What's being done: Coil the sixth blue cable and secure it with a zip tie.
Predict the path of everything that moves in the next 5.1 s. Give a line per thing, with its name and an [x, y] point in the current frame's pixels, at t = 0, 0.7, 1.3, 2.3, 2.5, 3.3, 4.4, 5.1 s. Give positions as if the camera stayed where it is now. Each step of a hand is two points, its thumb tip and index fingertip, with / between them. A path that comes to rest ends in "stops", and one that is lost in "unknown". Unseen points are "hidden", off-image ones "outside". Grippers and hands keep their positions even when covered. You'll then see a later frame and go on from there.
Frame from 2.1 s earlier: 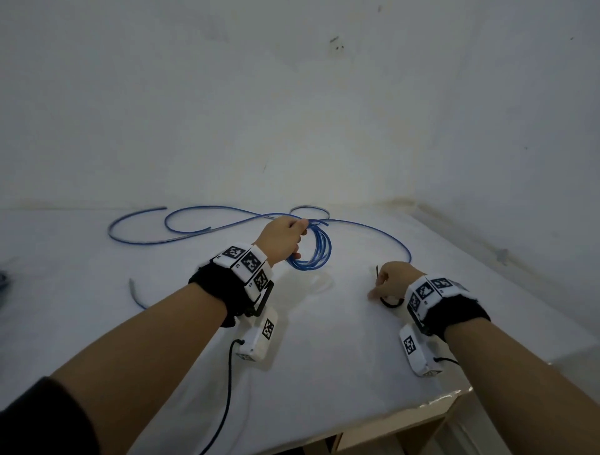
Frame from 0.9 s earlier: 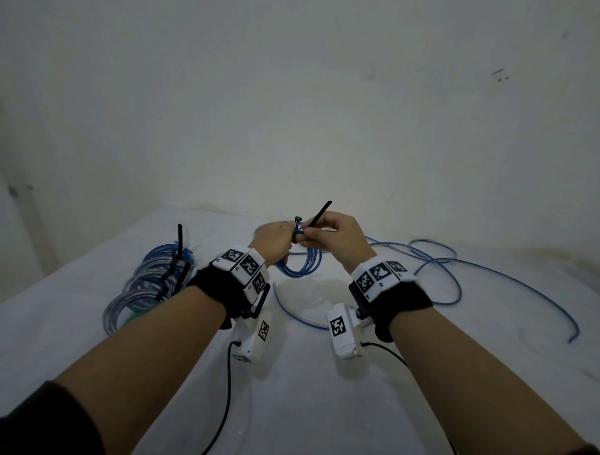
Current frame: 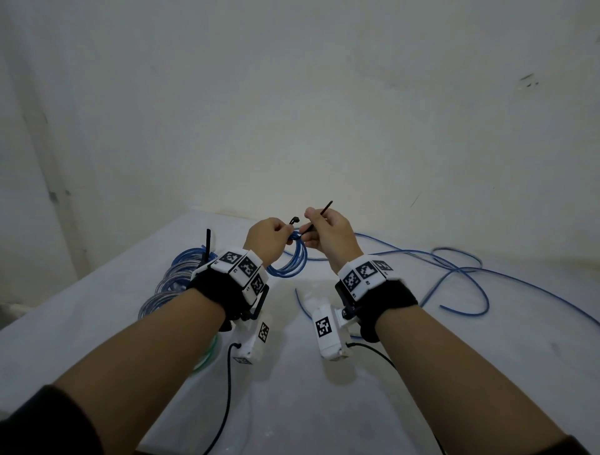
small coiled blue cable: [288, 256] [293, 266] [302, 270] [296, 268] [294, 265] [295, 265] [296, 278] [291, 287]
black zip tie: [314, 220] [316, 248] [324, 250] [326, 242] [318, 248] [308, 249] [305, 257] [307, 259]
left hand: [289, 222]/[291, 234] [298, 232]/[296, 234] [309, 237]/[305, 241] [301, 232]/[298, 236] [297, 229]/[296, 231] [299, 230]/[300, 231] [304, 240]/[308, 250] [304, 251]/[305, 255]
right hand: [308, 207]/[306, 217] [318, 227]/[318, 237] [330, 239]/[328, 243] [350, 220]/[331, 230] [326, 224]/[316, 231] [309, 235]/[312, 238] [303, 234]/[306, 247] [311, 240]/[314, 247]

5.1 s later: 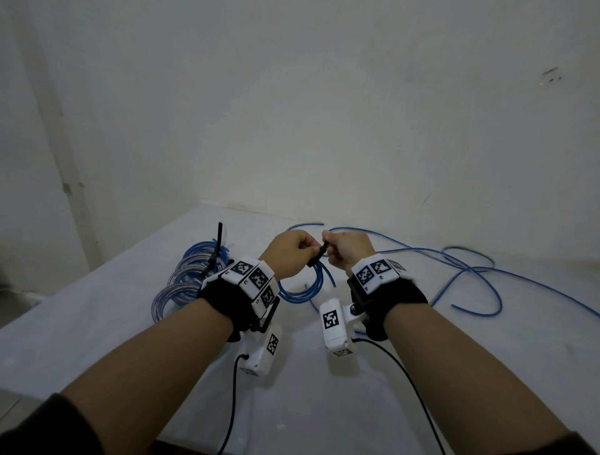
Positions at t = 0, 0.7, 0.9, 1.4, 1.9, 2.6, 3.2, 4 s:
small coiled blue cable: [302, 282] [301, 276] [301, 275] [303, 282] [308, 282] [298, 278] [295, 277] [309, 271]
black zip tie: [319, 254] [316, 243] [317, 244] [318, 254] [327, 252] [315, 246] [314, 241] [333, 235]
left hand: [315, 246]/[317, 250] [310, 236]/[307, 232] [309, 236]/[307, 237] [312, 245]/[312, 250] [319, 245]/[321, 254] [308, 241]/[306, 250] [300, 241]/[299, 240] [322, 232]/[322, 241]
right hand: [322, 235]/[325, 243] [319, 233]/[317, 241] [317, 237]/[318, 245] [320, 245]/[318, 254] [329, 242]/[330, 250] [312, 244]/[314, 249] [307, 239]/[307, 249] [330, 233]/[328, 240]

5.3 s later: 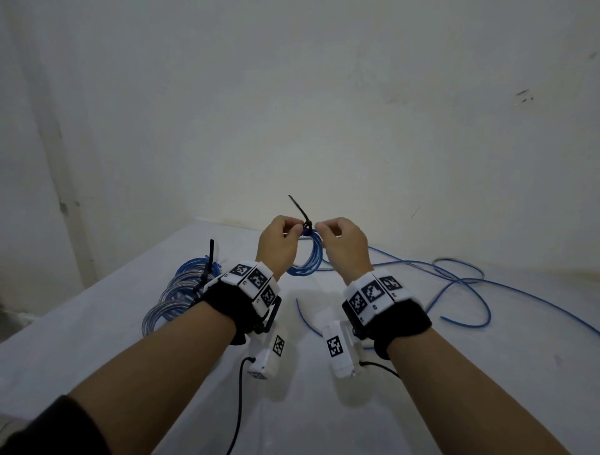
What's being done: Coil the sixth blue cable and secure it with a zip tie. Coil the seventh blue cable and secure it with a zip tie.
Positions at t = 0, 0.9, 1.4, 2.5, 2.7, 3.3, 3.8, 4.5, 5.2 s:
small coiled blue cable: [305, 254] [311, 263] [280, 252] [258, 277] [254, 281] stops
black zip tie: [302, 214] [324, 212] [295, 215] [280, 249] stops
long blue cable: [451, 283] [451, 283] [451, 283] [454, 286] [467, 285] [484, 278] [453, 287] [477, 299] [389, 249]
left hand: [296, 223]/[300, 222] [308, 234]/[309, 232] [268, 212]/[267, 213] [338, 259]/[332, 267] [356, 279]/[355, 286] [384, 234]/[402, 234] [351, 204]/[360, 197] [354, 242]/[350, 244] [353, 222]/[355, 240]
right hand: [318, 223]/[317, 228] [319, 231]/[316, 232] [292, 238]/[294, 245] [337, 331]/[345, 331] [363, 295]/[363, 302] [432, 251]/[427, 247] [396, 261]/[383, 249] [365, 263]/[364, 252] [405, 249]/[396, 258]

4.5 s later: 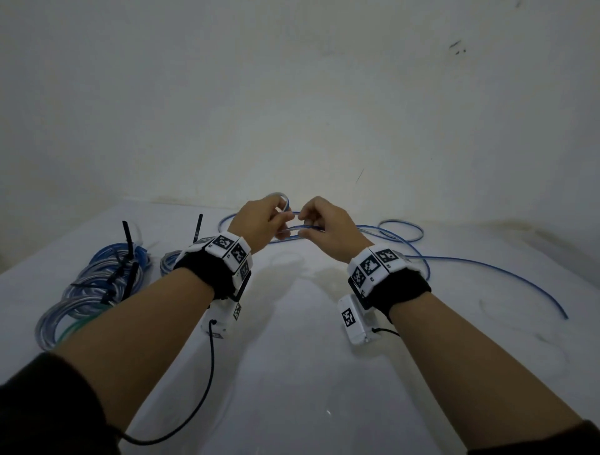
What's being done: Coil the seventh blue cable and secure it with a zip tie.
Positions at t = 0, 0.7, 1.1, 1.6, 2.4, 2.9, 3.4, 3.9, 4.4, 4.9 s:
long blue cable: [412, 257] [330, 215] [318, 195] [300, 199] [304, 218] [285, 188] [260, 180] [262, 176] [280, 181] [313, 219]
left hand: [289, 211]/[286, 213] [284, 188]/[286, 208] [255, 180]/[263, 184] [271, 157]/[282, 159] [299, 206]/[295, 232] [261, 161]/[267, 184] [232, 162]/[237, 173] [227, 159]/[239, 171] [261, 168]/[273, 178] [311, 210]/[314, 227]
right hand: [302, 232]/[300, 220] [343, 214]/[334, 224] [352, 227]/[352, 222] [331, 220]/[321, 214] [313, 213]/[313, 216] [355, 215]/[345, 242] [379, 232]/[378, 230] [381, 237]/[370, 226] [334, 249]/[320, 248] [333, 200]/[325, 203]

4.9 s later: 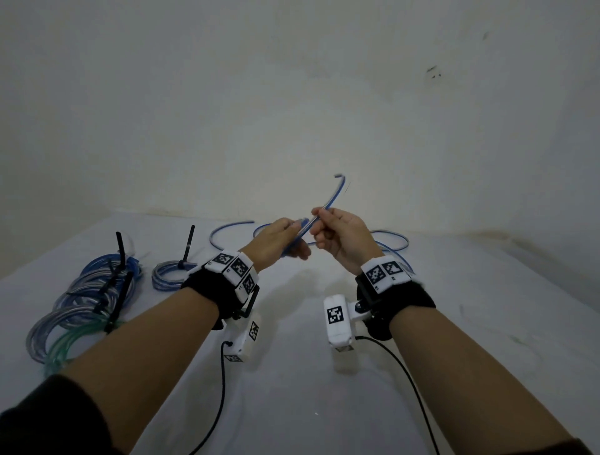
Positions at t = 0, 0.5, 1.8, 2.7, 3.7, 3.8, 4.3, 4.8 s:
long blue cable: [302, 230] [297, 251] [289, 215] [308, 225] [479, 269] [491, 276] [491, 286] [444, 272]
white zip tie: hidden hidden hidden hidden [553, 339] [553, 339] [538, 320] [523, 302]
left hand: [300, 221]/[303, 237] [299, 228]/[298, 252] [278, 198]/[290, 208] [302, 202]/[308, 218] [470, 243]/[479, 264] [482, 248]/[491, 266] [481, 261]/[491, 277] [436, 250]/[445, 264]
right hand: [320, 212]/[313, 215] [342, 221]/[336, 224] [301, 263]/[294, 255] [325, 224]/[328, 222] [496, 245]/[491, 245] [518, 247]/[500, 253] [541, 374]/[523, 359] [484, 276]/[491, 279]

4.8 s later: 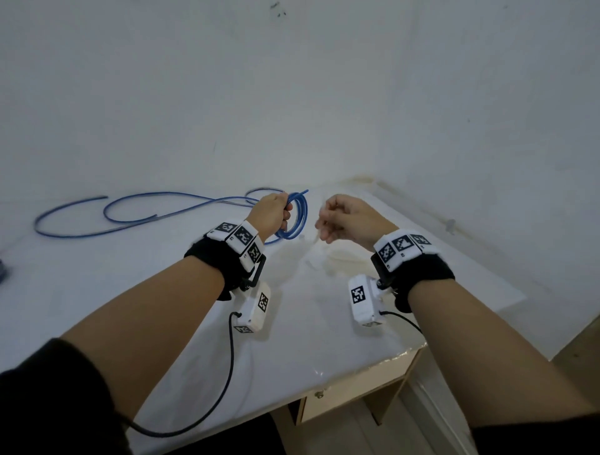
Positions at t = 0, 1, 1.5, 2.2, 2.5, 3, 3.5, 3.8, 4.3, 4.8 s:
long blue cable: [292, 216] [170, 177] [165, 183] [161, 192] [164, 197] [164, 198] [158, 189] [156, 193] stops
white zip tie: [320, 228] [125, 157] [140, 163] [134, 168] [134, 171] [134, 172] [132, 166] [132, 172] stops
left hand: [285, 196]/[290, 208] [157, 164]/[166, 173] [150, 164]/[165, 167] [150, 168]/[155, 159] [153, 170]/[159, 162] [153, 172]/[159, 167] [151, 169]/[156, 158] [150, 171]/[155, 168] [151, 174]/[157, 176] [151, 172]/[152, 173]
right hand: [322, 214]/[325, 215] [182, 152]/[180, 163] [182, 161]/[180, 169] [174, 171]/[173, 174] [179, 175]/[180, 179] [176, 176]/[176, 181] [172, 168]/[166, 158] [171, 177]/[168, 174] [172, 182]/[173, 185] [171, 176]/[172, 181]

